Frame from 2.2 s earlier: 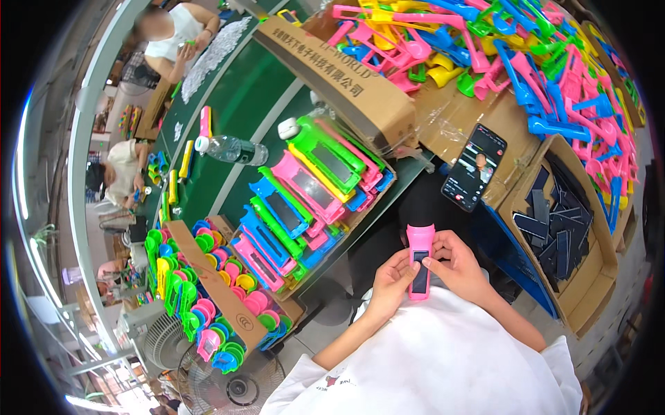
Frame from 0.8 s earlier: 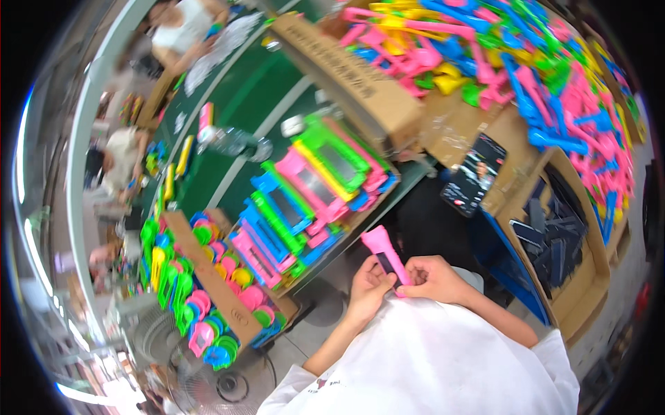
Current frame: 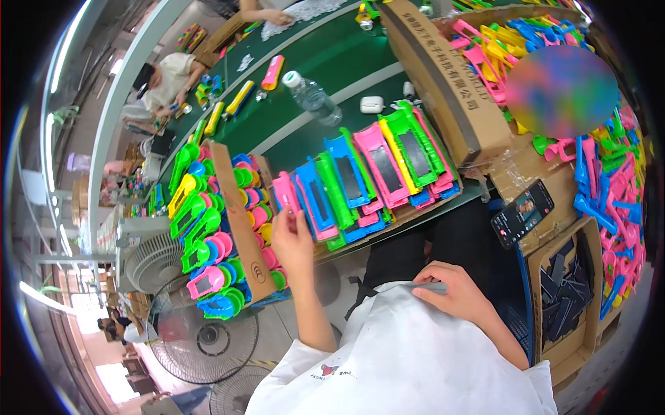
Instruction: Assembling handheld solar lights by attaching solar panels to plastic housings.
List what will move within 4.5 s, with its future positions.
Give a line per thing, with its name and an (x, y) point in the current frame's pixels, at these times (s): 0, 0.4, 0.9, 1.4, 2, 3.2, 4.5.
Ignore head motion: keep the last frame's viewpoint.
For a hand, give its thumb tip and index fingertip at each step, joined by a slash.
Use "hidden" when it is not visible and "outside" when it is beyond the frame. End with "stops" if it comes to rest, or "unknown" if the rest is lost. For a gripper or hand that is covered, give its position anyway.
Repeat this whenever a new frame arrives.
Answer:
pink plastic housing: (556, 145) (556, 145) (556, 145) (553, 142) (565, 130) (479, 262) (453, 270)
dark rectangular solar panel: (545, 280) (545, 280) (543, 281) (557, 284) (567, 283) (486, 278) (446, 281)
left hand: (301, 213)/(288, 207) (313, 216)/(301, 205) (513, 203)/(529, 199) (548, 162)/(558, 144) (558, 135)/(549, 139) (471, 280)/(478, 263) (453, 270)/(461, 256)
right hand: (416, 294)/(421, 282) (514, 315)/(524, 296) (540, 290)/(548, 280) (556, 294)/(560, 289) (562, 284)/(567, 280) (489, 277)/(492, 270) (449, 275)/(460, 252)

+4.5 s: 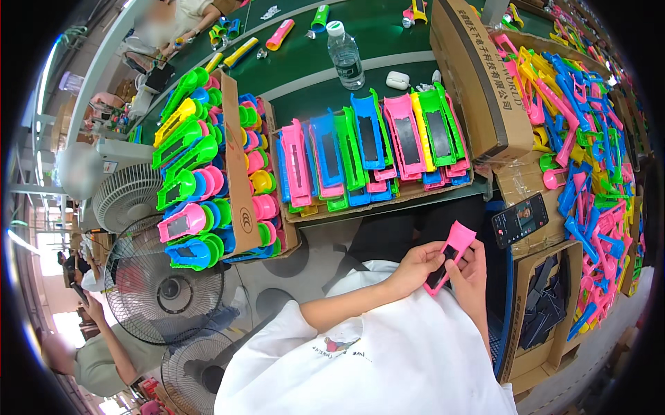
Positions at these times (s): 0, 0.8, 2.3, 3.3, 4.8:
pink plastic housing: (449, 257) (434, 236) (296, 149) (309, 163) (309, 163)
dark rectangular solar panel: (442, 267) (434, 244) (291, 157) (312, 166) (312, 166)
yellow plastic housing: hidden hidden (539, 144) (539, 144) (456, 262)
dark rectangular solar panel: hidden hidden hidden (558, 280) (452, 279)
left hand: (448, 258)/(456, 246) (434, 243)/(435, 222) (309, 165)/(295, 154) (532, 157)/(519, 137) (444, 257)/(448, 252)
right hand: (445, 262)/(459, 242) (435, 267)/(438, 259) (465, 291)/(468, 278) (553, 283)/(555, 281) (453, 285)/(451, 283)

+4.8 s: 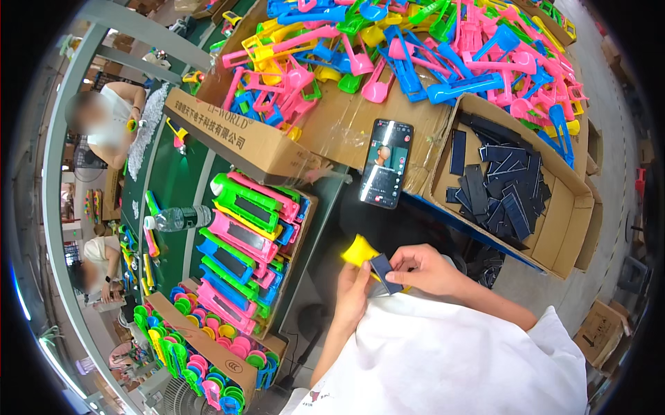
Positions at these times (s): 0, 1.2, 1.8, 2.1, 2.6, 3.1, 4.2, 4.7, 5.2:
yellow plastic housing: (371, 262) (371, 248) (369, 245) (369, 245) (370, 250) (375, 253) stops
dark rectangular solar panel: (386, 274) (381, 259) (378, 256) (378, 255) (376, 259) (379, 263) (378, 264) (381, 267) (383, 263)
left hand: (366, 263)/(370, 251) (373, 255)/(372, 237) (372, 255)/(370, 237) (373, 255)/(370, 236) (371, 256)/(371, 239) (374, 258)/(378, 245) (376, 259)/(376, 243) (379, 263)/(378, 248) (383, 262)/(376, 247)
right hand: (389, 280)/(391, 275) (384, 265)/(389, 260) (382, 265)/(387, 257) (382, 265)/(388, 256) (380, 264)/(382, 244) (381, 269)/(381, 246) (379, 259)/(383, 237) (377, 256)/(389, 239) (386, 251)/(390, 233)

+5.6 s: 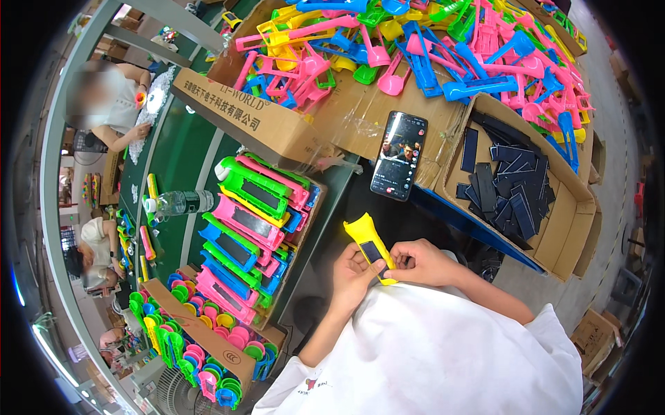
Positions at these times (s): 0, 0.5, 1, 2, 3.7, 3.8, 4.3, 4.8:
yellow plastic housing: (371, 249) (362, 250) (288, 295) (222, 265) stops
dark rectangular solar panel: (374, 258) (367, 259) (295, 301) (225, 268) hidden hidden (229, 274) (229, 274)
left hand: (383, 261)/(374, 245) (375, 266)/(363, 247) (304, 308)/(283, 293) (234, 262)/(218, 258) (232, 247)/(211, 232) (258, 238)/(242, 219) (359, 80)/(347, 70) (348, 58)/(334, 64)
right hand: (387, 278)/(395, 267) (378, 279)/(383, 265) (366, 270)/(364, 260) (376, 266)/(377, 256) (468, 164)/(476, 133) (470, 171)/(476, 130) (470, 166)/(474, 143) (466, 159)/(469, 150)

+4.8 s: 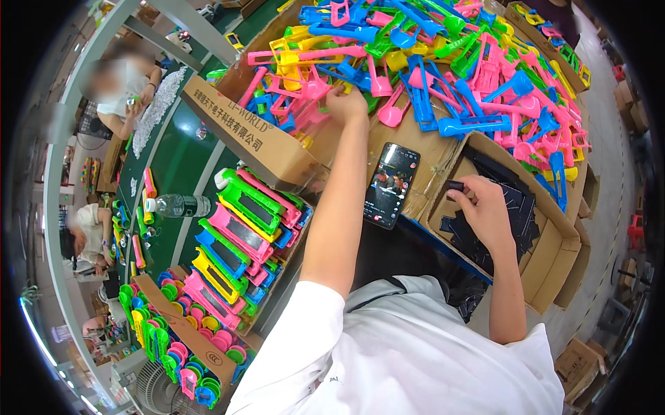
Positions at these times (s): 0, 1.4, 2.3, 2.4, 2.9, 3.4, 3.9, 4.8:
yellow plastic housing: (344, 89) (338, 291) (341, 273) (334, 268) (333, 260) (339, 262) (345, 270) (329, 269)
dark rectangular solar panel: (457, 187) hidden (290, 377) (327, 308) (356, 267) (354, 270) (354, 279) (337, 277)
left hand: (355, 84)/(341, 88) (312, 279)/(311, 259) (340, 292)/(347, 268) (336, 292)/(337, 266) (340, 273)/(334, 251) (344, 274)/(339, 252) (343, 275)/(349, 257) (342, 286)/(330, 263)
right hand: (454, 194)/(458, 186) outside (298, 381)/(280, 377) (320, 318)/(313, 310) (348, 271)/(348, 261) (349, 274)/(351, 262) (337, 278)/(344, 256) (342, 300)/(351, 289)

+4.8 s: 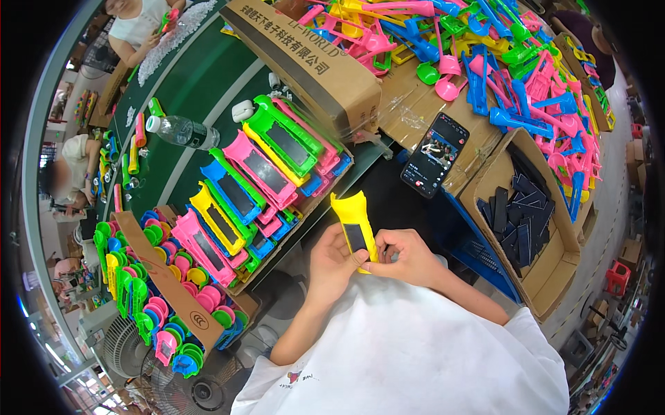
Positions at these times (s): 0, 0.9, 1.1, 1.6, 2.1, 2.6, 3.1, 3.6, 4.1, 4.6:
yellow plastic housing: (355, 230) (256, 158) (255, 160) stops
dark rectangular solar panel: (356, 241) (262, 164) (262, 167) hidden hidden hidden (269, 170) stops
left hand: (366, 251)/(355, 224) (232, 190)/(225, 170) (253, 157)/(242, 132) (220, 197)/(185, 194) (229, 192)/(189, 197) (238, 183)/(208, 164) (226, 194)/(203, 177) (334, 280)/(339, 275) (323, 285)/(324, 274) (302, 262)/(300, 251)
right hand: (364, 267)/(375, 256) (269, 190)/(279, 181) (270, 194)/(274, 180) (226, 184)/(216, 139) (239, 175)/(223, 137) (235, 170)/(224, 133) (278, 195)/(277, 150) (415, 150)/(472, 136) (436, 138)/(476, 121) (367, 159)/(372, 146)

